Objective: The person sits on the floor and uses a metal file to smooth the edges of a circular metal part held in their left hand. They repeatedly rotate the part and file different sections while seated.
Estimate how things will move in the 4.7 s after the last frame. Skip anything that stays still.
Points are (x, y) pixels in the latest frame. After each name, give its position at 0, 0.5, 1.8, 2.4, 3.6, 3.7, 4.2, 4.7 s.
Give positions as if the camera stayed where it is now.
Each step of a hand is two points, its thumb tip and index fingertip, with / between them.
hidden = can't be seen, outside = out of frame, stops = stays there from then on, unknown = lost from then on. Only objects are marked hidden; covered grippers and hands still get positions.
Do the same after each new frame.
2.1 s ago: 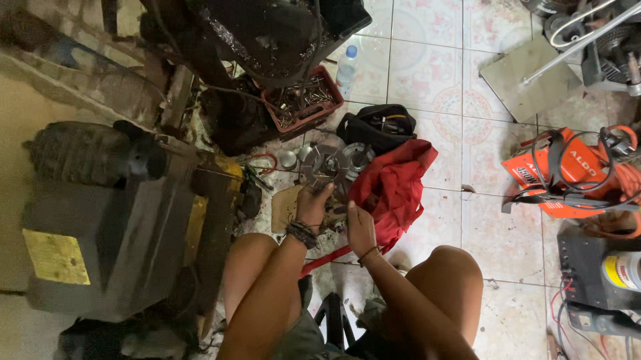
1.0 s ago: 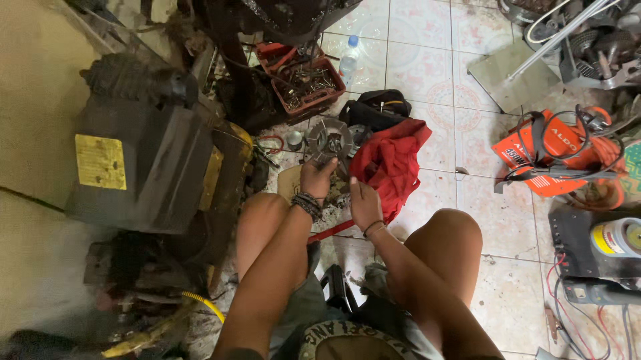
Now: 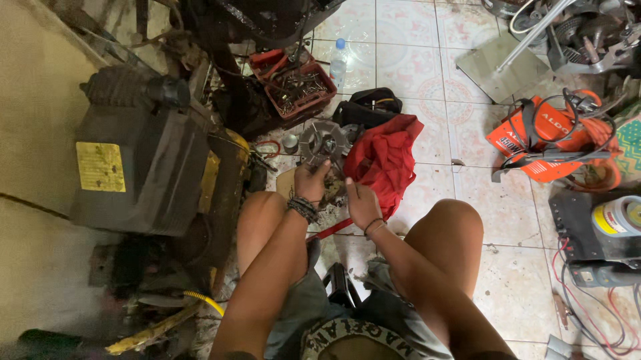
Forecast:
left hand: (327, 154)/(329, 170) (330, 158)/(332, 172) (332, 161)/(328, 184) (328, 155)/(324, 179) (326, 152)/(321, 177) (336, 157)/(327, 182) (324, 151)/(324, 175) (332, 157)/(327, 180)

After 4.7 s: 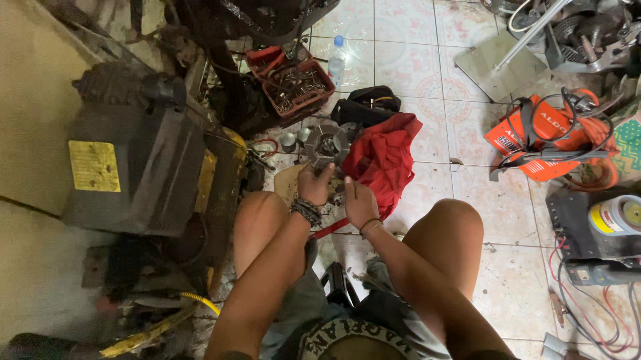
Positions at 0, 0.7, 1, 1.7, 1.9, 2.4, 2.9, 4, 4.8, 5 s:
slotted circular metal plate: (327, 146) (320, 142) (315, 138) (320, 137) (317, 138) (302, 138) (307, 140) (312, 140) (308, 136) (315, 141)
thin metal file: (342, 173) (340, 171) (346, 168) (343, 155) (342, 154) (331, 161) stops
left hand: (331, 154)/(326, 178) (326, 152)/(319, 178) (320, 149)/(324, 165) (320, 151)/(318, 173) (323, 147)/(317, 176) (307, 150)/(310, 165) (314, 152)/(313, 174) (318, 149)/(316, 175) (314, 146)/(317, 168) (320, 152)/(319, 171)
right hand: (346, 177)/(345, 195) (345, 179)/(343, 193) (357, 174)/(350, 184) (355, 179)/(348, 162) (355, 188)/(346, 159) (352, 197)/(337, 170) (351, 195)/(336, 169) stops

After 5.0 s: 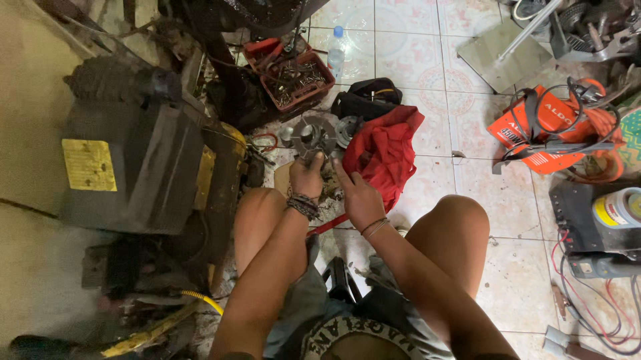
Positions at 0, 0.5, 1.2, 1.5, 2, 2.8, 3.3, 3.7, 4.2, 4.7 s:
slotted circular metal plate: (314, 137) (314, 137) (317, 138) (311, 136) (318, 140) (298, 136) (304, 131) (307, 133) (298, 131) (309, 137)
left hand: (319, 148)/(319, 167) (319, 150)/(318, 174) (318, 148)/(319, 169) (315, 148)/(318, 170) (322, 150)/(322, 169) (303, 147)/(304, 170) (306, 148)/(314, 158) (310, 148)/(311, 170) (300, 148)/(306, 159) (313, 149)/(312, 177)

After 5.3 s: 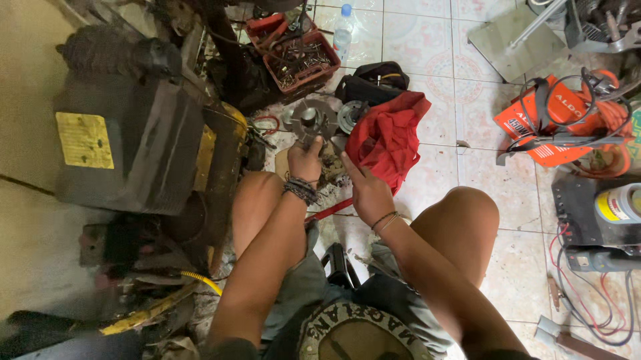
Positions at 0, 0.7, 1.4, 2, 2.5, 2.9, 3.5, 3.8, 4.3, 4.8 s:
slotted circular metal plate: (314, 120) (306, 117) (316, 121) (319, 123) (294, 113) (302, 110) (323, 118) (307, 117) stops
left hand: (317, 132)/(314, 155) (310, 132)/(311, 152) (317, 136)/(320, 154) (323, 136)/(319, 161) (300, 126)/(298, 152) (305, 130)/(310, 143) (319, 133)/(320, 144) (307, 134)/(310, 152) (313, 132)/(311, 155) (311, 137)/(310, 159)

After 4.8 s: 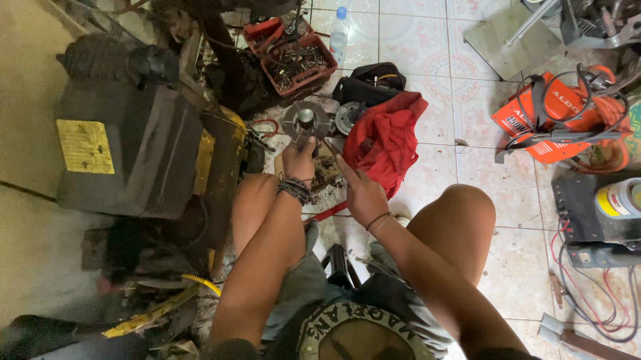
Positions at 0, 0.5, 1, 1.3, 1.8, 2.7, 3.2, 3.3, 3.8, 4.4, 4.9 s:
slotted circular metal plate: (304, 122) (313, 122) (318, 126) (317, 129) (292, 114) (303, 118) (320, 126) (310, 121) (323, 128) (321, 126) (300, 115)
left hand: (308, 139)/(308, 161) (315, 137)/(315, 159) (321, 137)/(320, 157) (322, 137)/(320, 158) (295, 128)/(299, 132) (305, 138)/(310, 145) (326, 135)/(322, 161) (318, 131)/(316, 156) (327, 138)/(325, 160) (325, 133)/(322, 159) (304, 133)/(308, 140)

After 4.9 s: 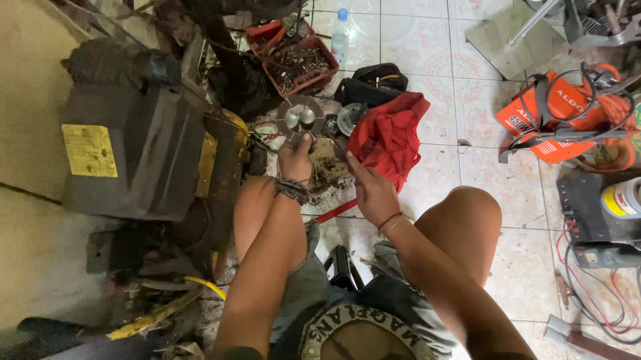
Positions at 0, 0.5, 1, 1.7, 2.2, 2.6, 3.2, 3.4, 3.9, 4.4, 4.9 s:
slotted circular metal plate: (301, 118) (317, 120) (303, 121) (304, 125) (308, 127) (304, 123) (302, 121) (305, 124) (290, 112) (312, 118) (309, 117)
left hand: (305, 135)/(309, 142) (315, 135)/(321, 144) (304, 142)/(309, 144) (309, 139)/(308, 160) (316, 135)/(314, 161) (311, 132)/(308, 157) (305, 135)/(309, 153) (311, 137)/(317, 144) (297, 132)/(302, 137) (311, 133)/(317, 146) (311, 133)/(318, 142)

